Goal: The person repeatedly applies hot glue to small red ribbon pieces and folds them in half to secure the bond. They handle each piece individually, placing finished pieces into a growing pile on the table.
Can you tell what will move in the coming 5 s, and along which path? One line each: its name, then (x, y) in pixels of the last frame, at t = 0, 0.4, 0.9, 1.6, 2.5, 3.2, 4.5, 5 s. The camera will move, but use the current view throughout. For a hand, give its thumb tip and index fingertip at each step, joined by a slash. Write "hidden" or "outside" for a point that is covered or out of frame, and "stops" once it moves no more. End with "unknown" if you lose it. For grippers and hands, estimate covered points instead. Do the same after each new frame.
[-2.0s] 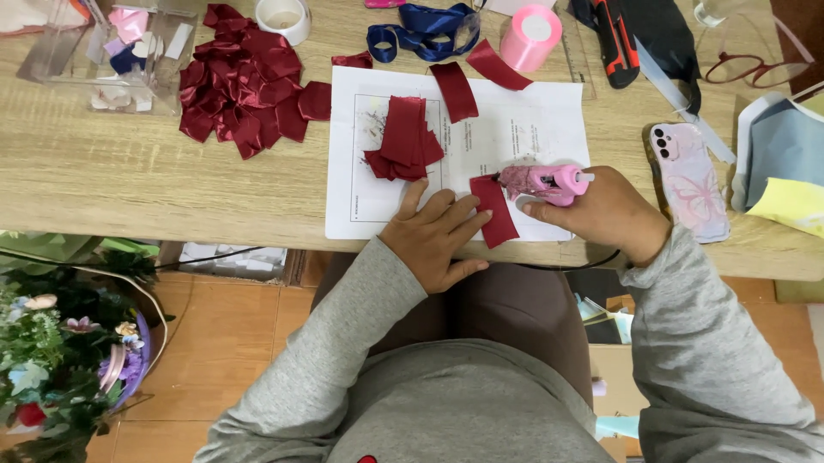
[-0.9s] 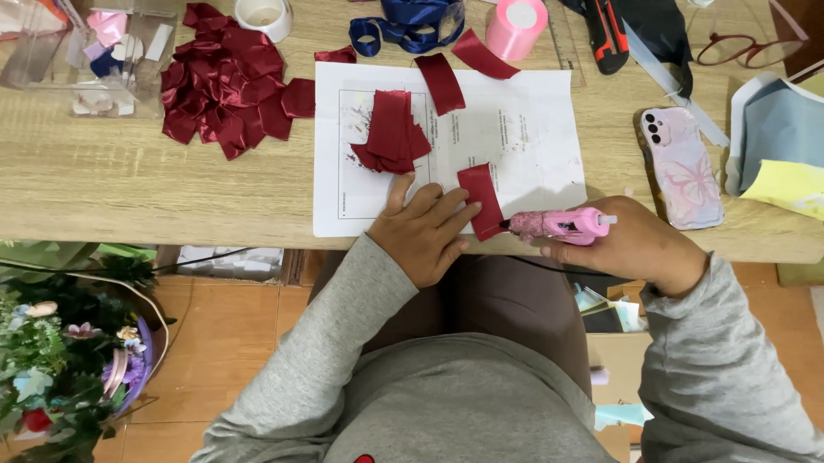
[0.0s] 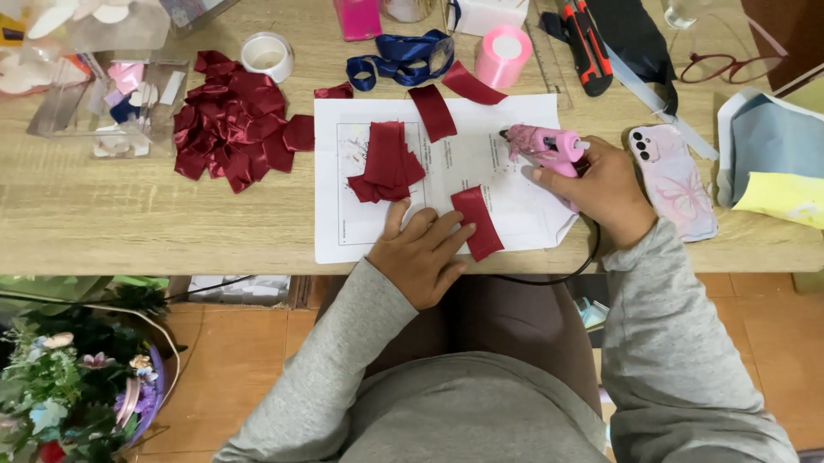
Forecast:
small red satin ribbon piece: (478, 223) (477, 222) (474, 231) (473, 233) (472, 238) (473, 244) (484, 247) (487, 246)
left hand: (470, 266)/(472, 227) (471, 266)/(471, 227) (465, 268)/(467, 234) (463, 266)/(464, 235) (464, 268)/(464, 238) (465, 266)/(463, 241) (478, 272)/(471, 218) (480, 279)/(477, 218)
right hand: (529, 174)/(551, 155) (563, 196)/(573, 187) (482, 215)/(485, 205) (476, 211)/(471, 206) (472, 214)/(467, 196) (475, 217)/(464, 219) (499, 278)/(497, 265) (506, 266)/(512, 260)

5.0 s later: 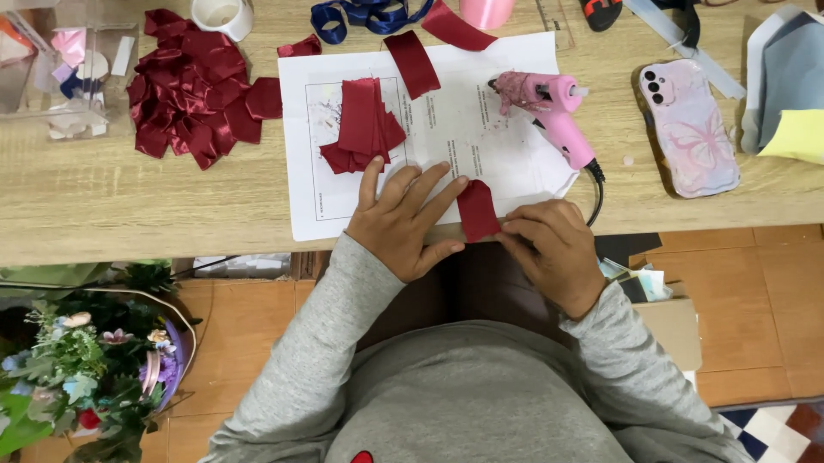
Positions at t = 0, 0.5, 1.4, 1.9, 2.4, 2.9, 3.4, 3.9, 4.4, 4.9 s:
small red satin ribbon piece: (478, 211) (474, 208) (472, 207) (472, 206) (474, 205) (475, 198) (475, 195) (477, 192) stops
left hand: (469, 247)/(464, 181) (471, 248)/(465, 187) (471, 247)/(463, 185) (474, 252)/(464, 182) (477, 263)/(467, 181) (477, 258)/(467, 181) (477, 255)/(468, 180) (483, 269)/(472, 177) (487, 270)/(474, 176) (489, 253)/(471, 173)
right hand: (500, 231)/(506, 224) (489, 222)/(486, 215) (479, 220)/(478, 212) (472, 235)/(468, 210) (477, 235)/(479, 201) (477, 217)/(494, 174) (479, 215)/(471, 202) (463, 247)/(470, 203) stops

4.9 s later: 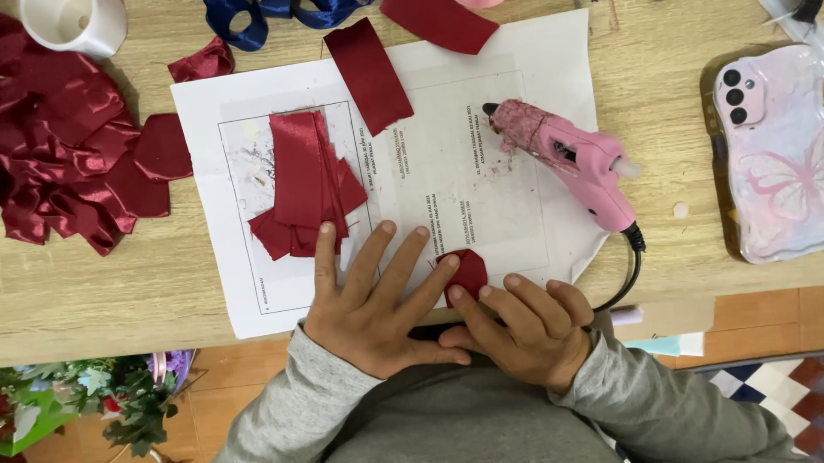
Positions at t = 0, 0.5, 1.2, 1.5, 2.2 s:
small red satin ribbon piece: (463, 274) (462, 275) (457, 258) (460, 255) (410, 240)
left hand: (479, 363)/(453, 257) (478, 362)/(456, 261) (464, 328)/(443, 243) (461, 297)/(444, 235) (397, 252)/(397, 237)
right hand: (438, 344)/(458, 293) (434, 336)/(457, 291) (470, 325)/(490, 287) (461, 324)/(466, 266) (472, 370)/(508, 318)

